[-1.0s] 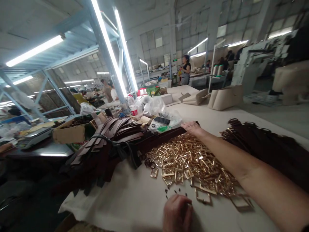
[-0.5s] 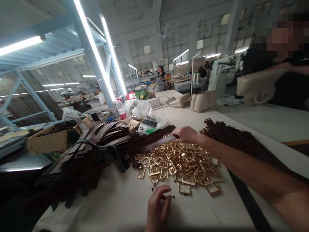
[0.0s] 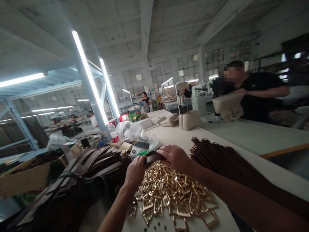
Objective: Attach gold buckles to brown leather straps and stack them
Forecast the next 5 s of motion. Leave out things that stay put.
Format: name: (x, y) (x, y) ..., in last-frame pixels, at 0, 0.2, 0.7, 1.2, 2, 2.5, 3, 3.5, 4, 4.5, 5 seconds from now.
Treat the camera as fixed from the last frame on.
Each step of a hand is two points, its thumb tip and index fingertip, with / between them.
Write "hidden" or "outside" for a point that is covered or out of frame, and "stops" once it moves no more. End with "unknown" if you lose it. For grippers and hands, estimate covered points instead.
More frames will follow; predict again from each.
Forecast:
brown leather strap: (147, 159) (133, 162) (142, 197) (159, 216) (174, 218) (182, 222) outside outside outside outside outside
brown leather strap: hidden (138, 140) hidden hidden hidden hidden (173, 228) (107, 179) (105, 221) stops
left hand: (144, 161)/(147, 159) (139, 145)/(141, 148) (131, 175)/(138, 172) (140, 184)/(143, 185) (188, 224)/(179, 213) outside outside/(183, 229) (112, 182)/(107, 177) outside outside outside
right hand: (160, 161)/(157, 152) (169, 156)/(167, 144) (145, 218)/(143, 189) (163, 217)/(156, 220) (167, 192)/(163, 193) (181, 185)/(169, 193) (172, 222)/(165, 222) (218, 223)/outside outside outside outside

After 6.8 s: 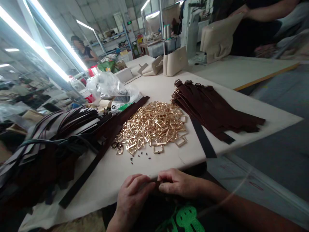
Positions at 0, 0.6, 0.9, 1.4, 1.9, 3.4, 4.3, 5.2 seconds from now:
brown leather strap: (157, 184) (172, 174) (175, 171) (174, 171) (169, 168) (154, 175) (155, 179) (152, 179)
gold buckle: (158, 150) (158, 150) (158, 150) (158, 145) (154, 150) (157, 178) (153, 180) (159, 182)
left hand: (152, 186)/(155, 185) (159, 169)/(163, 167) (158, 153)/(159, 151) (155, 148)/(157, 148) (153, 152)/(149, 152) (157, 178)/(155, 171) (152, 178)/(151, 175) (156, 182)/(156, 180)
right hand: (159, 191)/(161, 190) (175, 182)/(178, 187) (175, 169)/(176, 177) (177, 169)/(173, 173) (165, 162)/(164, 170) (158, 178)/(162, 186) (161, 185)/(161, 191) (158, 184)/(161, 189)

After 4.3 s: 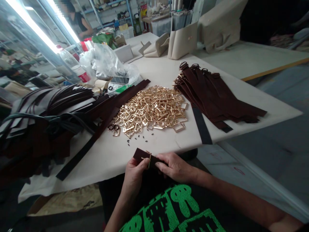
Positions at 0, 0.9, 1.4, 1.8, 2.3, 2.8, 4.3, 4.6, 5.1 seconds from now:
brown leather strap: (151, 160) (148, 159) (150, 161) (150, 160) (147, 176) (142, 190) (138, 130) (138, 132) (137, 128)
gold buckle: (149, 160) (154, 162) (154, 163) (152, 164) (146, 179) (145, 193) (149, 155) (153, 154) (151, 152)
left hand: (149, 159)/(147, 156) (152, 162)/(152, 160) (149, 161)/(145, 159) (144, 167)/(148, 161) (145, 177)/(148, 166) (148, 187)/(150, 182) (153, 158)/(153, 157) (146, 150)/(144, 148) (145, 144)/(145, 145)
right hand: (156, 165)/(156, 170) (154, 164)/(156, 168) (153, 166)/(159, 169) (152, 161)/(157, 166) (150, 178)/(156, 180) (140, 178)/(148, 173) (149, 148)/(147, 151) (147, 151)/(147, 154) (151, 144)/(149, 148)

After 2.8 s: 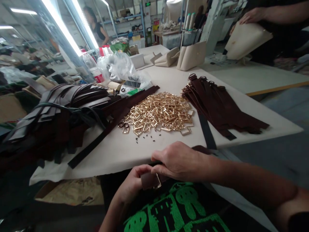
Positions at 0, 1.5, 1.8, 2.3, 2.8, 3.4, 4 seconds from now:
brown leather strap: (152, 180) (150, 128) (150, 130) (148, 127) (153, 123) (151, 124) (149, 123)
gold buckle: (157, 181) (158, 151) (162, 151) (161, 149) (161, 146) (159, 146) (158, 146)
small leather keeper loop: (126, 125) (126, 125) (126, 125) (126, 125) (126, 124) (151, 137) (154, 139)
left hand: (157, 179)/(158, 176) (161, 155)/(161, 155) (156, 147)/(154, 145) (155, 141)/(155, 143) (127, 125)/(127, 126) (149, 136)/(148, 140) (154, 139)/(152, 137)
right hand: (151, 169)/(158, 166) (161, 144)/(157, 148) (157, 147)/(157, 151) (161, 142)/(158, 146) (162, 138)/(159, 143) (157, 140)/(157, 145) (156, 143)/(157, 148)

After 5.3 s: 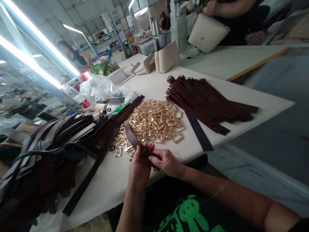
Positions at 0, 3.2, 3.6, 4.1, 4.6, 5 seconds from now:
brown leather strap: (135, 142) (189, 109) stops
brown leather strap: (94, 171) (96, 156) (115, 158) (153, 175) (156, 178) (154, 180)
gold buckle: (155, 167) (162, 90) stops
left hand: (138, 144)/(145, 144) (101, 158)/(99, 160) (118, 154)/(117, 152) (110, 167)/(114, 164) (144, 178)/(146, 174) (147, 180)/(145, 171)
right hand: (149, 157)/(154, 163) (161, 130)/(161, 129) (131, 176)/(133, 176) (174, 179)/(181, 183) (161, 186)/(151, 184) (160, 184)/(152, 170)

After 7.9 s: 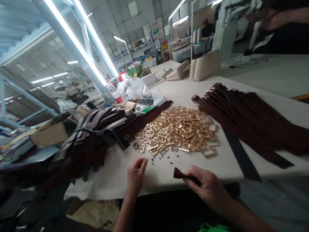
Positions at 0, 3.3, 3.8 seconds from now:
brown leather strap: (188, 178) (180, 186) (179, 184)
left hand: (145, 161)/(147, 162) (173, 183)/(173, 177) (176, 188)/(179, 189)
right hand: (185, 177)/(185, 181) (179, 180)/(175, 182) (172, 186)/(167, 178)

